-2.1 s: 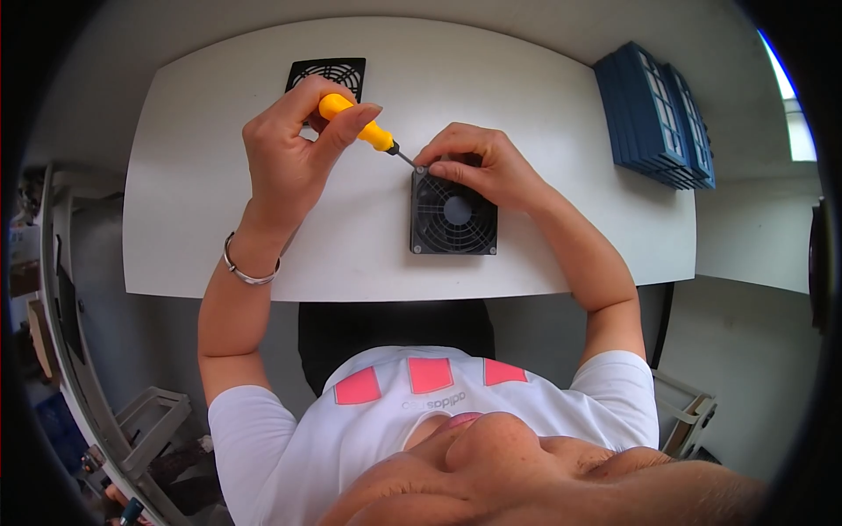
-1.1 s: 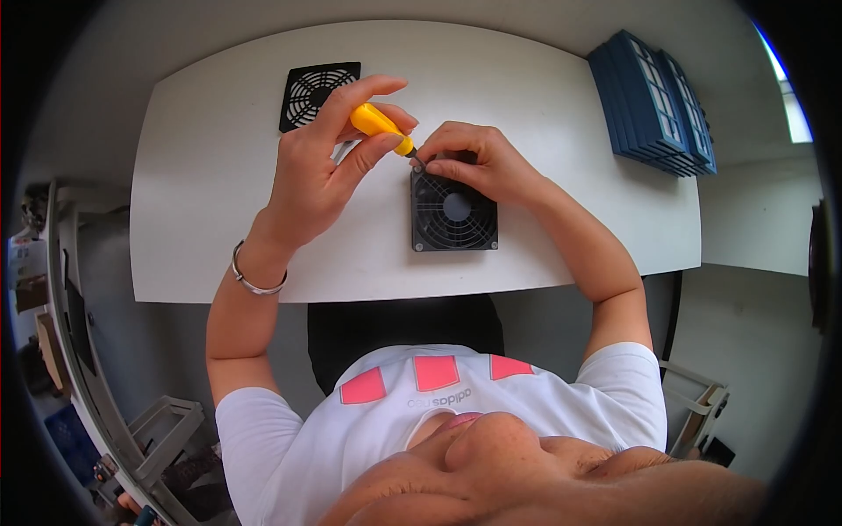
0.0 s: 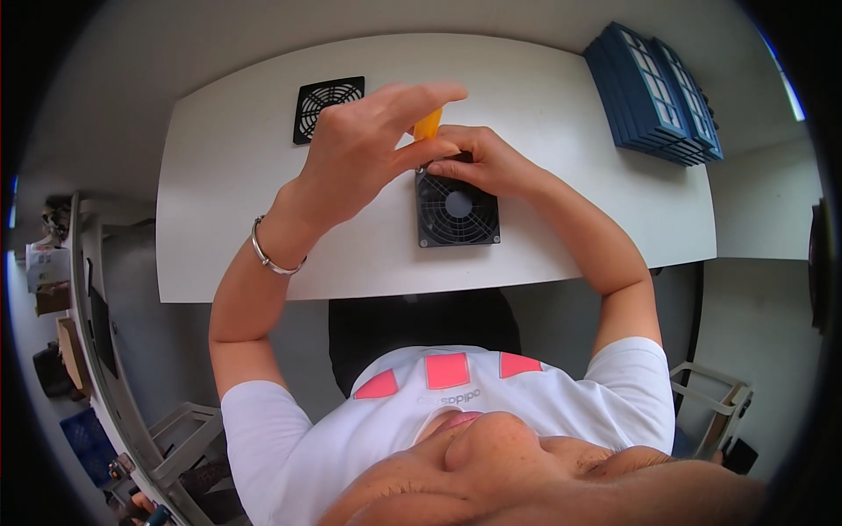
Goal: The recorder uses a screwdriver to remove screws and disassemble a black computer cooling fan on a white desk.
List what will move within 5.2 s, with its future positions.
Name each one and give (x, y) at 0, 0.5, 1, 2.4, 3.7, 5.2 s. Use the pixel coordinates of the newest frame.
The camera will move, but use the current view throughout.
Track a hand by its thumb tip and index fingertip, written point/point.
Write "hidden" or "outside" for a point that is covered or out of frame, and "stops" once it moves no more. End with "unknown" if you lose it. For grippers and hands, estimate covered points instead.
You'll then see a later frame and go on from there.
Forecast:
left hand: (446, 144)/(453, 101) (460, 119)/(428, 104) (452, 79)/(397, 86) (451, 120)/(434, 103) (458, 137)/(433, 122) (480, 94)/(420, 83)
right hand: (430, 170)/(418, 166) (429, 170)/(421, 166) (432, 176)/(430, 167) (440, 157)/(436, 150) (439, 157)/(439, 152) (444, 162)/(447, 149)

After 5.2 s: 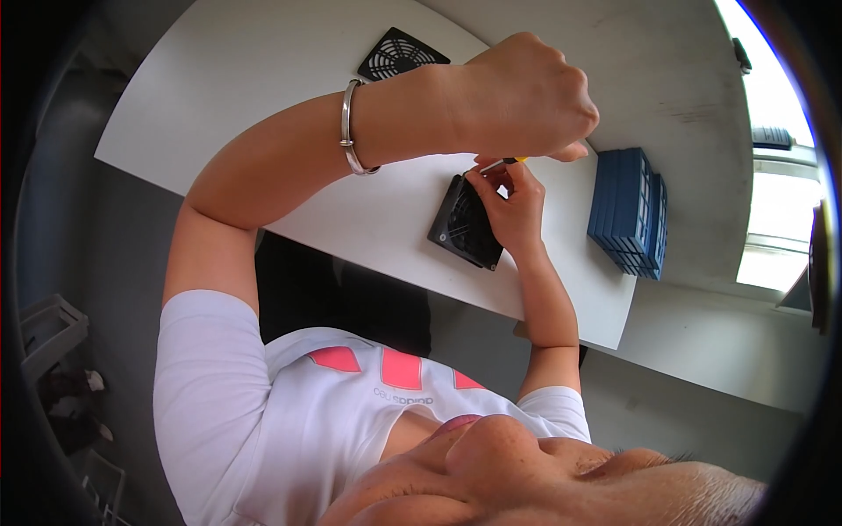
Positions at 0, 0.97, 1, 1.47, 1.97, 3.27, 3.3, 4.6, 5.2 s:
yellow-handled screwdriver: (513, 160) (512, 167) (512, 168) (511, 171) (499, 166) hidden hidden (521, 160) (458, 151)
left hand: (568, 152)/(540, 114) (557, 133)/(532, 117) (557, 133)/(531, 117) (557, 158)/(533, 126) (548, 155)/(521, 122) (551, 189)/(554, 167) (549, 187)/(552, 166) (564, 170)/(523, 130) (480, 121)/(451, 124)
right hand: (470, 174)/(480, 165) (481, 186)/(486, 179) (481, 187)/(486, 180) (479, 187)/(483, 178) (480, 186)/(488, 178) (484, 179)/(481, 179) (483, 178)/(481, 178) (481, 183)/(484, 172) (491, 180)/(491, 172)

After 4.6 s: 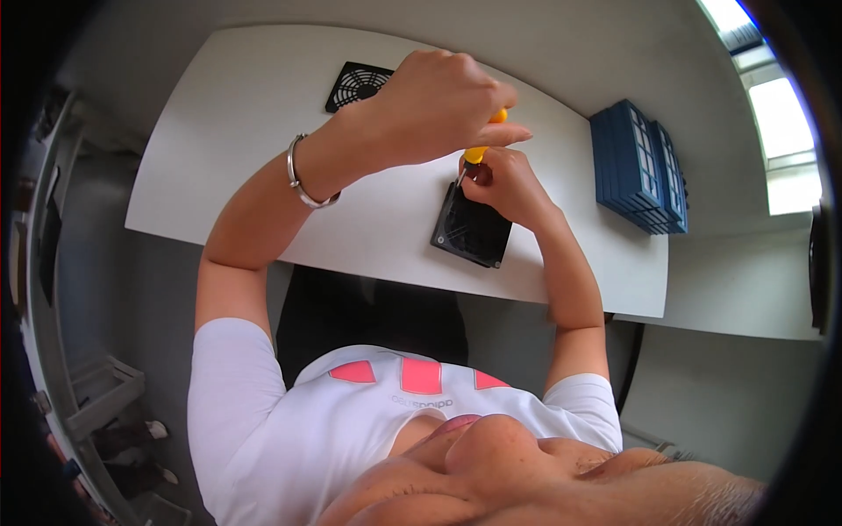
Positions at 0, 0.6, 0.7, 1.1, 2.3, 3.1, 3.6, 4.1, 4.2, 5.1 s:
yellow-handled screwdriver: (480, 145) (434, 155) (431, 152) (440, 190) (424, 201) (408, 204) (405, 202) (404, 98) (406, 92) (413, 105)
black computer cooling fan: (472, 225) (523, 220) (523, 221) (522, 227) (517, 179) (503, 185) (505, 186) (499, 192) (494, 194) (487, 200)
left hand: (524, 140)/(474, 116) (444, 121)/(422, 132) (440, 120)/(416, 128) (451, 173)/(422, 165) (454, 189)/(446, 135) (439, 209)/(444, 141) (434, 200)/(447, 139) (417, 74)/(405, 60) (415, 69)/(404, 55) (435, 100)/(430, 73)
right hand: (468, 178)/(468, 167) (476, 173)/(476, 166) (477, 173)/(477, 167) (482, 182)/(483, 175) (503, 143)/(504, 147) (511, 155)/(505, 151) (508, 158)/(499, 149) (481, 177)/(475, 158) (478, 182)/(472, 162) (481, 167)/(481, 155)

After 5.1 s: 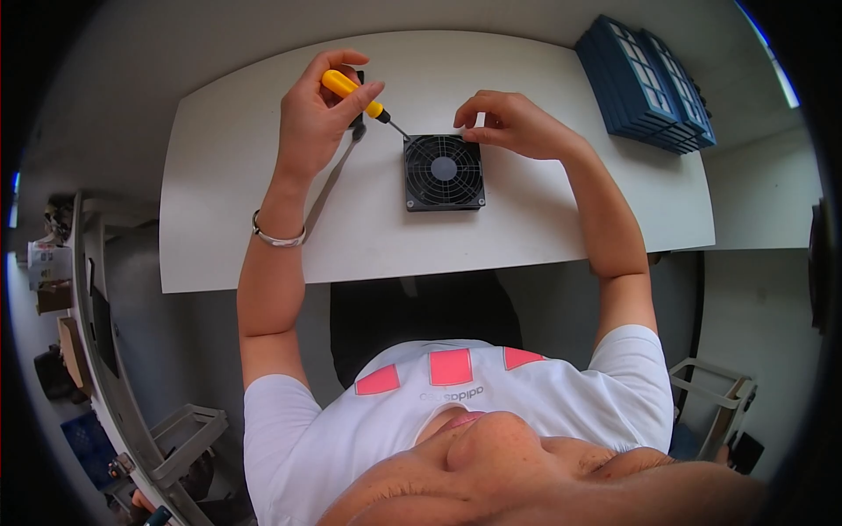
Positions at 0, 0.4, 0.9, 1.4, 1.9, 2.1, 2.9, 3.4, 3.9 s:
yellow-handled screwdriver: (364, 103) (367, 103) (373, 101) (395, 99) (402, 105) (400, 107) (393, 114) (392, 117) (388, 120)
small metal screw: (408, 138) (408, 138) (408, 138) (405, 141) (405, 140) (403, 146) (400, 153) stops
left hand: (382, 90)/(369, 65) (386, 92)/(371, 67) (394, 95)/(382, 66) (392, 94)/(402, 55) (403, 96)/(415, 65) (407, 99)/(417, 67) (410, 103)/(398, 75) (394, 109)/(405, 84) (409, 97)/(395, 75)
right hand: (466, 135)/(463, 123) (458, 148)/(451, 133) (452, 148)/(446, 136) (451, 151)/(446, 138) (449, 152)/(445, 139) (449, 154)/(445, 143) (449, 157)/(451, 148) stops

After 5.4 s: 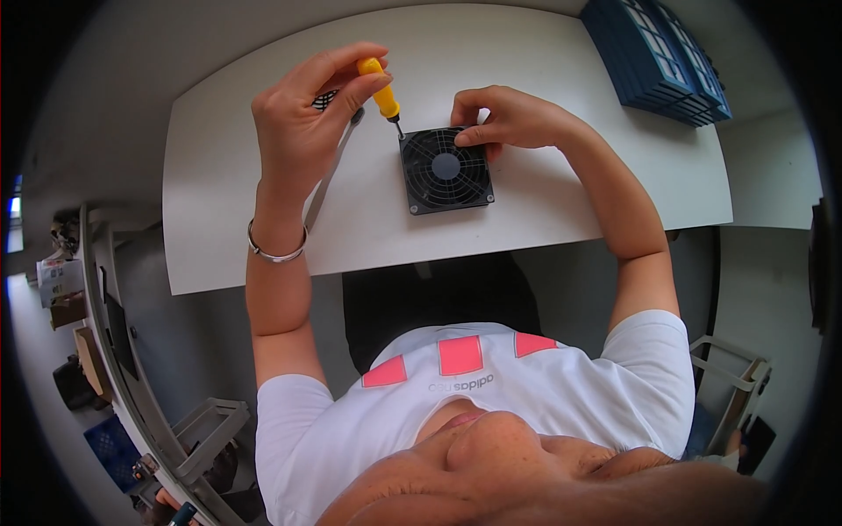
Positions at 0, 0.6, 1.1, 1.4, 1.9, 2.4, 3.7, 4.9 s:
left hand: (384, 85)/(382, 54) (388, 81)/(395, 53) (388, 71)/(375, 53) (382, 75)/(389, 38) (388, 76)/(367, 48) (381, 83)/(395, 58) (409, 96)/(404, 64) (409, 82)/(379, 71)
right hand: (457, 141)/(463, 133) (457, 141)/(462, 133) (457, 140)/(462, 133) (455, 142)/(462, 133) (454, 140)/(461, 132) (454, 142)/(462, 133) (457, 142)/(463, 132) (412, 139)/(412, 127)

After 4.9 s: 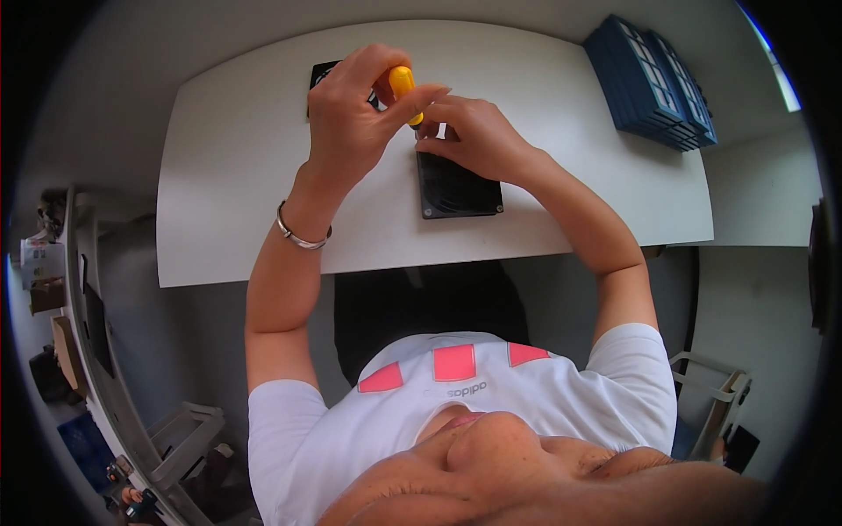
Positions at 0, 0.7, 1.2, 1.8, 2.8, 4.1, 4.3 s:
yellow-handled screwdriver: (409, 101) (411, 98) (416, 98) (416, 101) (414, 97) (382, 79) (383, 78)
left hand: (441, 91)/(413, 76) (439, 92)/(426, 64) (449, 91)/(443, 59) (441, 83)/(444, 54) (446, 78)/(421, 53) (377, 49)/(369, 36) (376, 49)/(368, 36)
right hand: (424, 147)/(424, 136) (425, 146)/(424, 132) (428, 142)/(430, 133) (428, 145)/(432, 133) (430, 147)/(435, 136) (504, 96)/(506, 94) (508, 93)/(503, 85)

